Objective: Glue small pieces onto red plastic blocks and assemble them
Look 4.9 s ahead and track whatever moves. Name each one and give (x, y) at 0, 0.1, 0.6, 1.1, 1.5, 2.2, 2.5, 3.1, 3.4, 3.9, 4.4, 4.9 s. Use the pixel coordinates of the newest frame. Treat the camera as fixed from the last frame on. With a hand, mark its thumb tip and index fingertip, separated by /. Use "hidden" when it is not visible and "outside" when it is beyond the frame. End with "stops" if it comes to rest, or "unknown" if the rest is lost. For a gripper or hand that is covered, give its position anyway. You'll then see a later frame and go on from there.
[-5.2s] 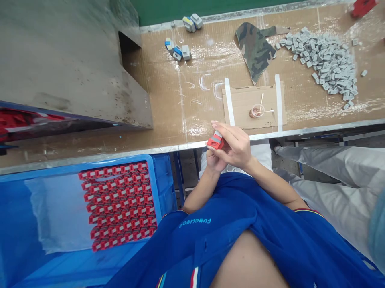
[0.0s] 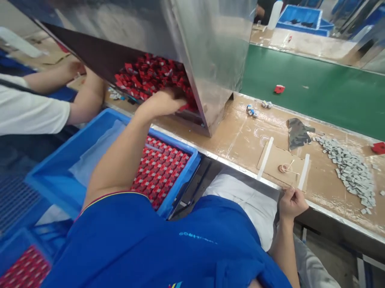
red plastic block: hidden (190, 132) (287, 176) (287, 177) (285, 180) (272, 175) stops
cotton swab: hidden hidden hidden hidden hidden (294, 168) (294, 165) (296, 171) (292, 174) (285, 175) (285, 174) (291, 169)
left hand: (188, 108)/(187, 115) (195, 127)/(195, 132) (298, 169)/(293, 179) (296, 191)/(292, 173) (286, 188)/(298, 176) (272, 181)/(276, 172) (271, 181)/(277, 172) (272, 180)/(274, 173) (270, 179)/(275, 174) (270, 179)/(275, 174) (271, 179)/(276, 174) (269, 178)/(273, 172)
right hand: (291, 187)/(283, 191) (291, 187)/(284, 190) (283, 199)/(301, 184) (281, 185)/(297, 172) (292, 185)/(276, 176) (292, 169)/(290, 165) (294, 166)/(294, 166) (307, 170)/(304, 177) (300, 174)/(300, 179) (284, 175)/(285, 176) (285, 175)/(287, 175) (290, 169)/(292, 163)

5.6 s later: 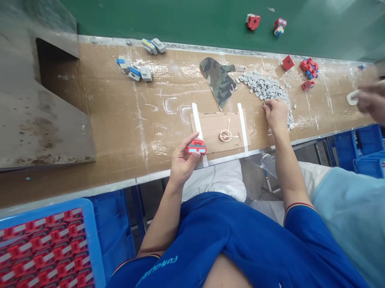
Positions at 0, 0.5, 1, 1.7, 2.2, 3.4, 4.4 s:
red plastic block: (197, 147) (201, 150) (203, 151) (207, 153) (209, 152) (213, 157) (209, 154)
cotton swab: (232, 137) (232, 137) (232, 137) (232, 137) (232, 137) (232, 137) (229, 151)
small grey plastic piece: hidden (257, 115) (258, 118) (215, 153) (214, 154) (217, 156) (202, 155)
left hand: (199, 154)/(198, 135) (203, 156)/(204, 137) (206, 157)/(207, 138) (215, 163)/(215, 148) (215, 161)/(215, 148) (217, 165)/(220, 152) (213, 165)/(214, 148)
right hand: (265, 107)/(262, 106) (254, 117)/(254, 118) (257, 118)/(254, 119) (217, 154)/(215, 154) (216, 153)/(216, 158) (219, 160)/(221, 165) (235, 155)/(233, 152)

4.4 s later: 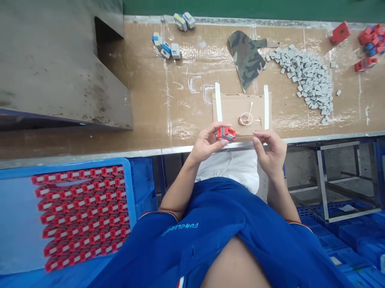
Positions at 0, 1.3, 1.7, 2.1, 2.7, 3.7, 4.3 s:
red plastic block: (227, 134) (233, 131) (233, 131) (233, 132) (233, 133) (231, 133) (192, 140)
cotton swab: (247, 135) (258, 119) (248, 127) (245, 129) (248, 129) (252, 115) hidden
small grey plastic piece: (220, 134) (226, 131) (227, 131) (227, 132) (227, 133) (224, 134) (185, 141)
left hand: (230, 146)/(232, 128) (235, 141)/(234, 124) (236, 141)/(236, 126) (235, 141)/(236, 126) (235, 141)/(237, 127) (233, 142)/(234, 128) (195, 146)/(193, 133)
right hand: (253, 139)/(251, 135) (265, 112)/(268, 120) (251, 126)/(257, 127) (245, 128)/(250, 127) (247, 129)/(250, 131) (252, 116)/(254, 112) (176, 58)/(173, 40)

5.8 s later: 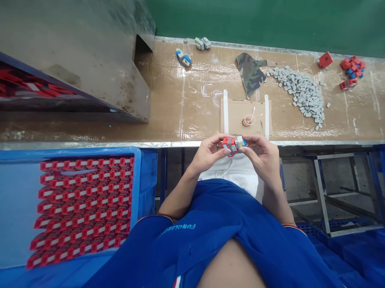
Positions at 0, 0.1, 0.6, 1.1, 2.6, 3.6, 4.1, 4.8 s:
red plastic block: (229, 143) (230, 142) (229, 139) (237, 138) (220, 137) (202, 128) (198, 129) (201, 127)
grey, yellow and blue toy head: (240, 142) (241, 141) (238, 135) (241, 129) (225, 130) (206, 120) (201, 122) (206, 119)
left hand: (232, 152)/(233, 139) (233, 151)/(234, 138) (235, 143)/(234, 135) (237, 147)/(241, 123) (210, 129)/(218, 121) (200, 125)/(212, 119) (193, 124)/(206, 118) (196, 120)/(211, 118)
right hand: (238, 147)/(241, 139) (239, 145)/(241, 138) (234, 143)/(234, 130) (237, 145)/(244, 123) (217, 136)/(225, 114) (199, 130)/(200, 112) (192, 131)/(194, 113) (196, 130)/(197, 110)

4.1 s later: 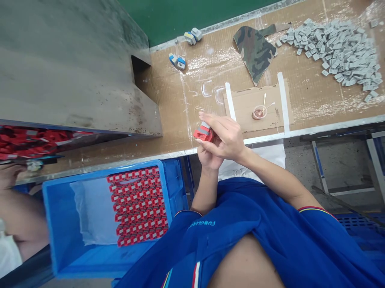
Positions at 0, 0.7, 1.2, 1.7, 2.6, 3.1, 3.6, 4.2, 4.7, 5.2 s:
red plastic block: (203, 134) (205, 133) (204, 134) (205, 132) (206, 132) (215, 139) (220, 144) (218, 145) (214, 150) (212, 128)
grey, yellow and blue toy head: (206, 126) (208, 124) (208, 124) (208, 121) (208, 121) (218, 128) (224, 135) (220, 135) (212, 138) (214, 116)
left hand: (198, 129)/(211, 120) (199, 127)/(215, 120) (197, 129)/(208, 115) (203, 127)/(208, 113) (204, 131)/(205, 114) (204, 130)/(217, 122) (214, 136)/(222, 129) (210, 142)/(223, 133) (205, 156)/(218, 130) (224, 134)/(216, 114)
right hand: (196, 141)/(195, 120) (197, 141)/(196, 117) (197, 144)/(194, 118) (197, 139)/(195, 118) (198, 141)/(195, 113) (210, 151)/(205, 119) (214, 157)/(209, 127) (212, 156)/(205, 129) (211, 167)/(199, 131) (237, 151)/(233, 112)

